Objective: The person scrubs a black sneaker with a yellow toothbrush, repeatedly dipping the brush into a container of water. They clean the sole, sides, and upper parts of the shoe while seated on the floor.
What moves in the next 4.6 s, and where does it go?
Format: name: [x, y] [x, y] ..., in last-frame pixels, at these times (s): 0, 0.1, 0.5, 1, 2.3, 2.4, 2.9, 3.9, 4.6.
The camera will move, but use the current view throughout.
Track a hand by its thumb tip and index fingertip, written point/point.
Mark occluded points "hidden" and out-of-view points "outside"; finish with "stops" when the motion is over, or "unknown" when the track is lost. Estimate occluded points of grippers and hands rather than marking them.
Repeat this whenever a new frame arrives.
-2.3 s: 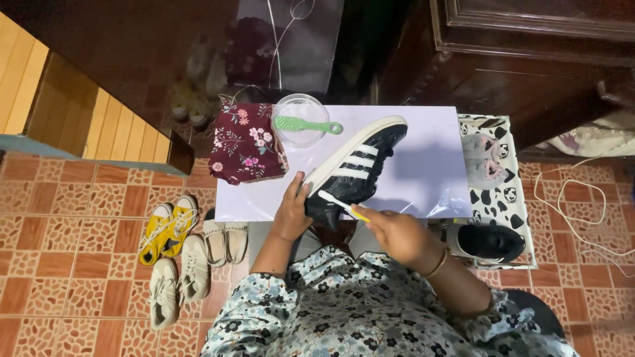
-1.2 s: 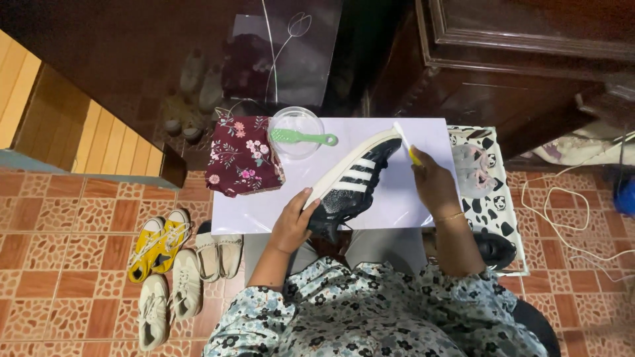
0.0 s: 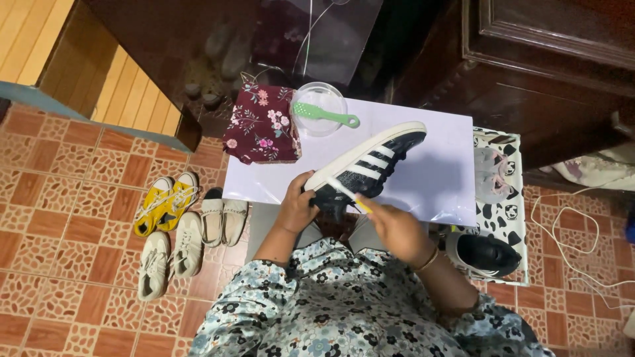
black sneaker with white stripes: [365, 166] [365, 167] [367, 167] [367, 170] [365, 168] [365, 169] [365, 168] [365, 172] [377, 174]
yellow and white toothbrush: [362, 205] [372, 190] [350, 213] [363, 192] [366, 194] [368, 194] [413, 187] [407, 190] [407, 201]
left hand: [320, 194]/[313, 195] [320, 195]/[313, 196] [323, 194]/[313, 195] [321, 198]/[312, 199] [323, 196]/[312, 197] [323, 196]/[312, 197] [307, 202]/[308, 195] [323, 214]/[323, 193] [331, 224]/[351, 188]
right hand: [372, 217]/[361, 199] [377, 203]/[369, 183] [359, 227]/[347, 211] [370, 204]/[360, 184] [372, 208]/[364, 186] [369, 208]/[361, 185] [414, 200]/[412, 178] [408, 205]/[408, 181] [408, 217]/[404, 192]

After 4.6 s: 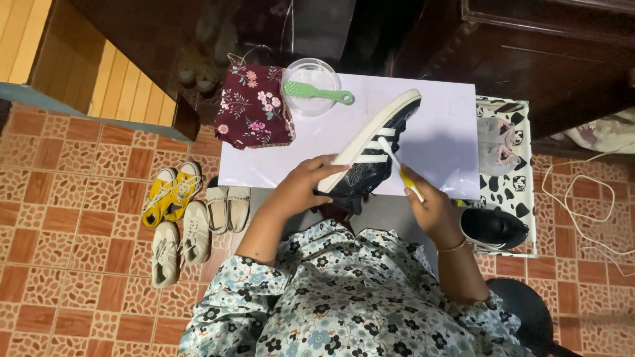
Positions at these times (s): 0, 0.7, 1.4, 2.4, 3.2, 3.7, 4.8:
black sneaker with white stripes: [373, 151] [370, 150] [369, 148] [367, 145] [373, 135] stops
yellow and white toothbrush: [406, 177] [362, 211] [373, 198] [335, 99] [379, 171] [360, 201] [367, 194]
left hand: [329, 204]/[347, 166] [331, 174]/[340, 164] [329, 173]/[337, 163] [338, 155]/[344, 142] [329, 150]/[339, 138] stops
right hand: [408, 192]/[403, 167] [383, 223]/[361, 211] [392, 210]/[373, 194] [345, 104]/[335, 97] [381, 182]/[376, 168] [368, 210]/[359, 199] [373, 203]/[367, 193]

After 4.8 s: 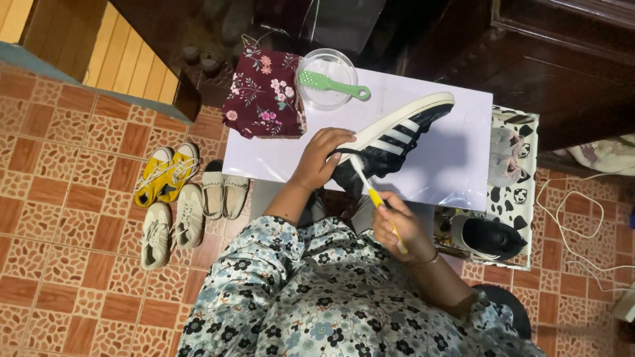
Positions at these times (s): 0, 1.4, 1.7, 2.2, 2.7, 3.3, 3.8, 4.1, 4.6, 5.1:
black sneaker with white stripes: [391, 141] [393, 140] [394, 139] [400, 138] [404, 137] [398, 128] [415, 150] [420, 163] [410, 154] [408, 152]
yellow and white toothbrush: [375, 197] [365, 207] [379, 197] [386, 204] [410, 207] [395, 213] [396, 222] [384, 223] [386, 199] [372, 209]
left hand: [338, 150]/[355, 139] [338, 151]/[355, 138] [336, 148]/[355, 138] [343, 176]/[351, 161] [340, 188]/[389, 161] [369, 191]/[387, 149] [378, 206]/[385, 177] [366, 194]/[375, 154] [357, 174]/[359, 138] [353, 163]/[359, 134]
right hand: [381, 208]/[376, 196] [373, 216]/[367, 206] [385, 207]/[379, 196] [392, 213]/[386, 202] [414, 214]/[408, 204] [400, 222]/[395, 207] [400, 232]/[394, 215] [390, 233]/[382, 215] [389, 208]/[381, 199] [379, 216]/[368, 208]

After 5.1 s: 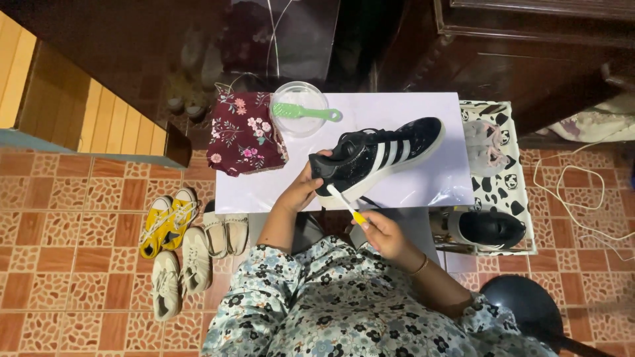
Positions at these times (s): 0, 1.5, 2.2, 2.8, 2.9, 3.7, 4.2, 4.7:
black sneaker with white stripes: [377, 159] [370, 148] [370, 149] [375, 157] stops
yellow and white toothbrush: [358, 217] [348, 212] [336, 209] [335, 205] [337, 203] [334, 215] [345, 207] [345, 212]
left hand: [328, 178]/[331, 150] [314, 157]/[320, 144] [305, 152]/[326, 145] [309, 157]/[332, 153] stops
right hand: [365, 223]/[354, 217] [354, 224]/[349, 210] [343, 221]/[340, 208] [338, 218]/[336, 206] [340, 213]/[338, 201] [339, 227]/[338, 216] [350, 220]/[349, 207] [350, 225]/[348, 211]

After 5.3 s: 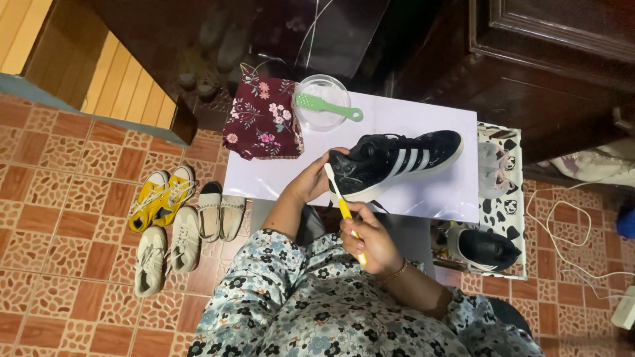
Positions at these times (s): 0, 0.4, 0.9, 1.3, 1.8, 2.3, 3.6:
black sneaker with white stripes: [394, 162] [393, 160] [398, 169] [404, 169] [371, 163] [360, 149] [358, 146]
yellow and white toothbrush: [344, 208] [346, 219] [355, 220] [377, 213] [387, 215] [395, 199] [388, 196]
left hand: [330, 151]/[349, 150] [325, 149]/[346, 148] [338, 161]/[350, 155] [355, 183]/[358, 157] [328, 145]/[324, 133] [303, 141]/[312, 144] [306, 148]/[307, 137]
right hand: [349, 221]/[345, 207] [350, 231]/[349, 217] [359, 231]/[357, 215] [379, 224]/[377, 208] [389, 221]/[381, 221] [397, 206]/[391, 203] [391, 204]/[382, 201]

